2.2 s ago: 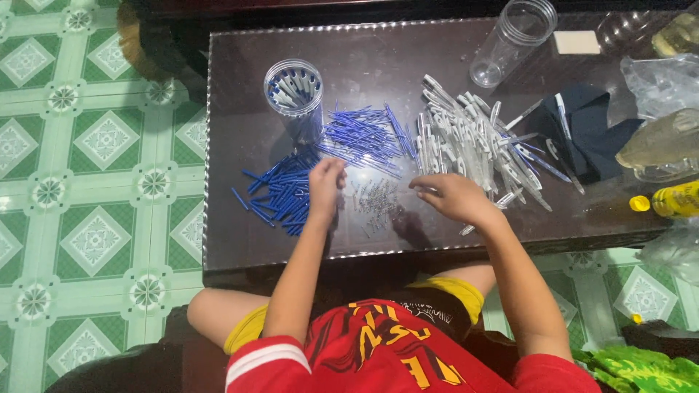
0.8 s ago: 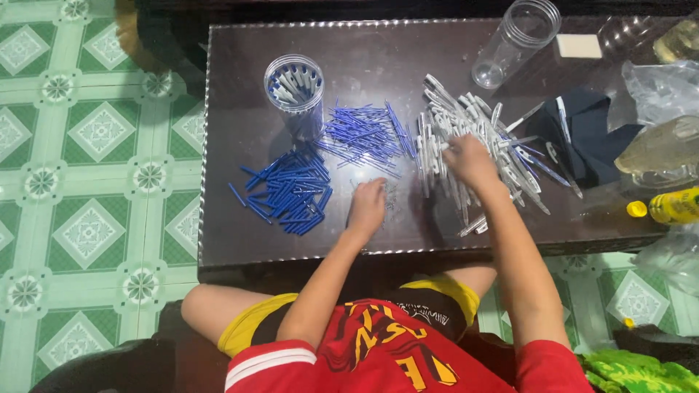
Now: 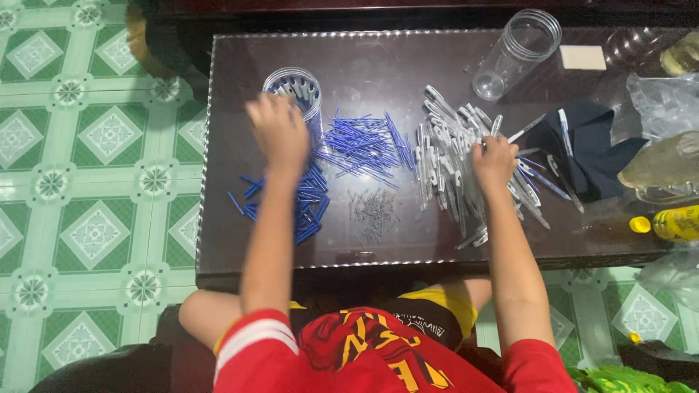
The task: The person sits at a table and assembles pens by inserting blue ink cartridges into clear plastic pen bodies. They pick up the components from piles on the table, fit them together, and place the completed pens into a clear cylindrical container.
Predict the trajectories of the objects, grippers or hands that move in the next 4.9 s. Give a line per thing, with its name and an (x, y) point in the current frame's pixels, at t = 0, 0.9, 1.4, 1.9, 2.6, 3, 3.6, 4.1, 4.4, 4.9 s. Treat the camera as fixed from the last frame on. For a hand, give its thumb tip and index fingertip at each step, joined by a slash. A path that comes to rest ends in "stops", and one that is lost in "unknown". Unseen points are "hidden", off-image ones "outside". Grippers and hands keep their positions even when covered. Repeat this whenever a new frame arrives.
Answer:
clear pen with white clip: hidden (289, 87) (273, 80) (352, 212) (401, 239) (399, 242) (396, 247) (396, 246) (402, 245) (401, 238)
short blue plastic tube: hidden hidden hidden hidden (350, 241) (356, 233) hidden hidden hidden (360, 227)
left hand: (291, 109)/(290, 103) (281, 96)/(278, 85) (257, 60)/(253, 58) (327, 215)/(331, 209) (342, 227)/(337, 260) (355, 233)/(356, 228) (369, 236)/(366, 243) (369, 242)/(371, 240) (366, 237)/(357, 247) (367, 221)/(360, 226)
right hand: (476, 144)/(483, 140) (496, 179)/(502, 175) (467, 177)/(473, 171) (360, 224)/(347, 216) (394, 238)/(385, 238) (382, 244)/(369, 230) (378, 246)/(364, 233) (373, 248)/(366, 245) (376, 249)/(365, 238) (376, 239)/(362, 227)

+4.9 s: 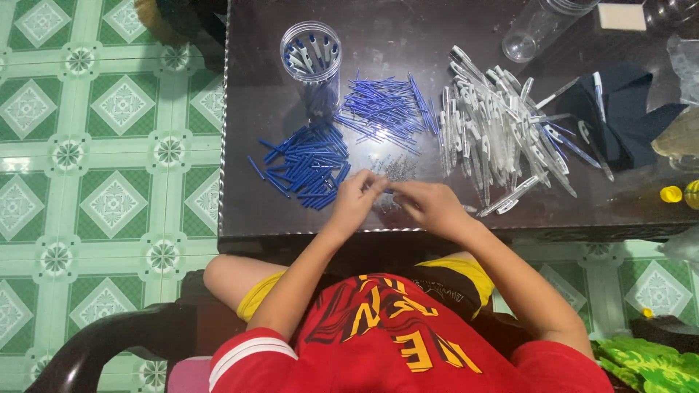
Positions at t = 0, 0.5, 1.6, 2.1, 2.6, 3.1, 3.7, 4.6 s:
clear pen with white clip: (424, 199) (417, 196) (401, 184) (413, 161) (414, 166) (425, 156) (443, 171) (516, 97)
short blue plastic tube: (382, 188) (374, 191) (358, 178) (307, 156) hidden hidden hidden hidden
left hand: (390, 181)/(381, 188) (379, 181)/(364, 203) (352, 162)/(339, 195) (320, 146)/(318, 151) (329, 168)/(332, 164) (387, 159)/(389, 157) (364, 120)/(360, 116) (321, 51)/(302, 40)
right hand: (398, 199)/(384, 187) (392, 201)/(378, 190) (384, 190)/(372, 180) (393, 167)/(379, 150) (393, 172)/(384, 160) (406, 167)/(407, 169) (414, 179)/(409, 175) (497, 104)/(503, 82)

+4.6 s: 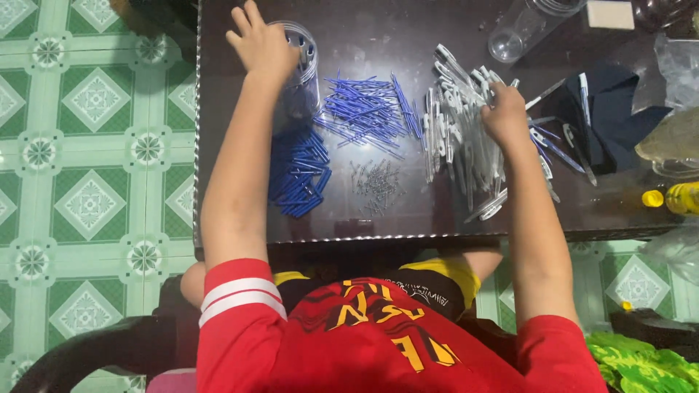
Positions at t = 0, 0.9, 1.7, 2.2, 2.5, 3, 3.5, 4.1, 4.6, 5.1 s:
clear pen with white clip: hidden (280, 44) (351, 209) (392, 236) (409, 226) (421, 198) (423, 183) (418, 155) (417, 164) (444, 165)
short blue plastic tube: hidden hidden hidden hidden hidden (352, 191) (351, 184) (277, 174) hidden hidden
thin blue ink refill: hidden hidden hidden hidden hidden hidden hidden hidden (385, 152) (354, 91)
left hand: (300, 49)/(279, 36) (275, 61)/(270, 40) (333, 213)/(344, 192) (368, 238)/(364, 231) (371, 223)/(366, 237) (343, 182)/(345, 195) (351, 172)/(346, 203) (295, 170)/(291, 172) (385, 155)/(385, 155) (362, 105)/(365, 103)
right hand: (485, 105)/(492, 82) (541, 196)/(558, 190) (344, 218)/(339, 184) (379, 240)/(369, 241) (388, 229)/(378, 217) (380, 199)/(366, 188) (386, 186)/(367, 175) (395, 154)/(389, 144) (404, 167)/(393, 155) (428, 163)/(422, 150)

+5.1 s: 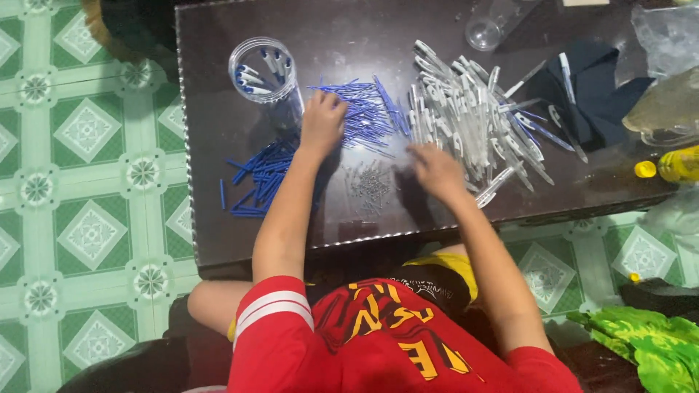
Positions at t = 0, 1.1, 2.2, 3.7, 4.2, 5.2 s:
clear pen with white clip: (428, 162) (490, 92) hidden hidden hidden hidden
clear pen with white clip: hidden hidden (242, 50) (364, 181) (356, 180) (371, 167)
short blue plastic tube: hidden hidden hidden (329, 185) (314, 180) (270, 187)
thin blue ink refill: (333, 98) (324, 66) stops
left hand: (342, 112)/(345, 110) (279, 61)/(260, 41) (218, 23)/(208, 18) (321, 172)/(321, 201) (326, 187)/(321, 173) (293, 180)/(277, 171)
right hand: (412, 162)/(405, 149) (473, 109)/(478, 94) (541, 181)/(548, 171) (380, 183)/(368, 179) (352, 187)/(340, 172) (358, 174)/(350, 163)

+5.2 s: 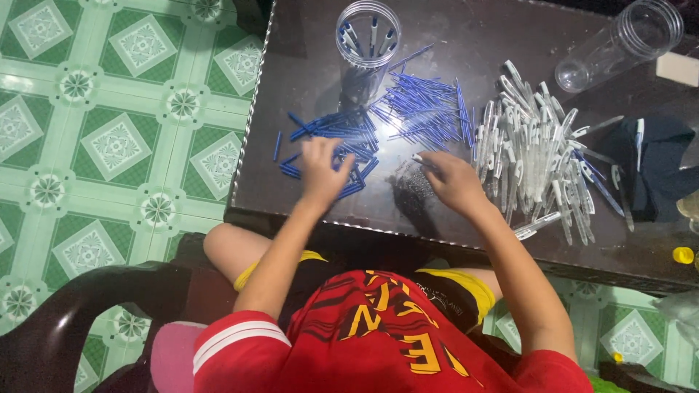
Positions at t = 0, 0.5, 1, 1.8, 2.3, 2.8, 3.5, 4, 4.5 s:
clear pen with white clip: (439, 167) (451, 166) (493, 174) (479, 183) (490, 174) (568, 127) hidden hidden hidden
thin blue ink refill: hidden (418, 165) (393, 132) hidden hidden hidden hidden hidden hidden
left hand: (354, 156)/(343, 142) (410, 160)/(418, 156) (397, 130)/(397, 122) (381, 107)/(385, 104) unknown
right hand: (423, 170)/(418, 157) (440, 167)/(438, 172) (476, 182)/(470, 164) (452, 185)/(449, 187) (463, 183)/(462, 183) (558, 138)/(561, 136) (570, 176)/(592, 167) (580, 235)/(594, 232) (532, 186)/(546, 177)

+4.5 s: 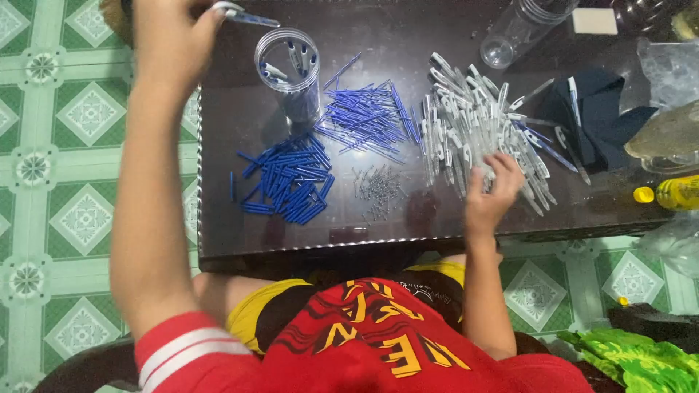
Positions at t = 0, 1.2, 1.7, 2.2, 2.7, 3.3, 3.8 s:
clear pen with white clip: hidden (386, 259) (392, 250) (373, 186) (357, 184) (357, 181) (362, 194)
short blue plastic tube: hidden hidden hidden (326, 182) (316, 180) (310, 178) hidden
right hand: (475, 167)/(484, 155) (385, 275)/(369, 277) (376, 239)/(383, 270) (369, 186)/(352, 177) (348, 190)/(321, 176) (352, 179)/(322, 171) (344, 200)/(328, 195)

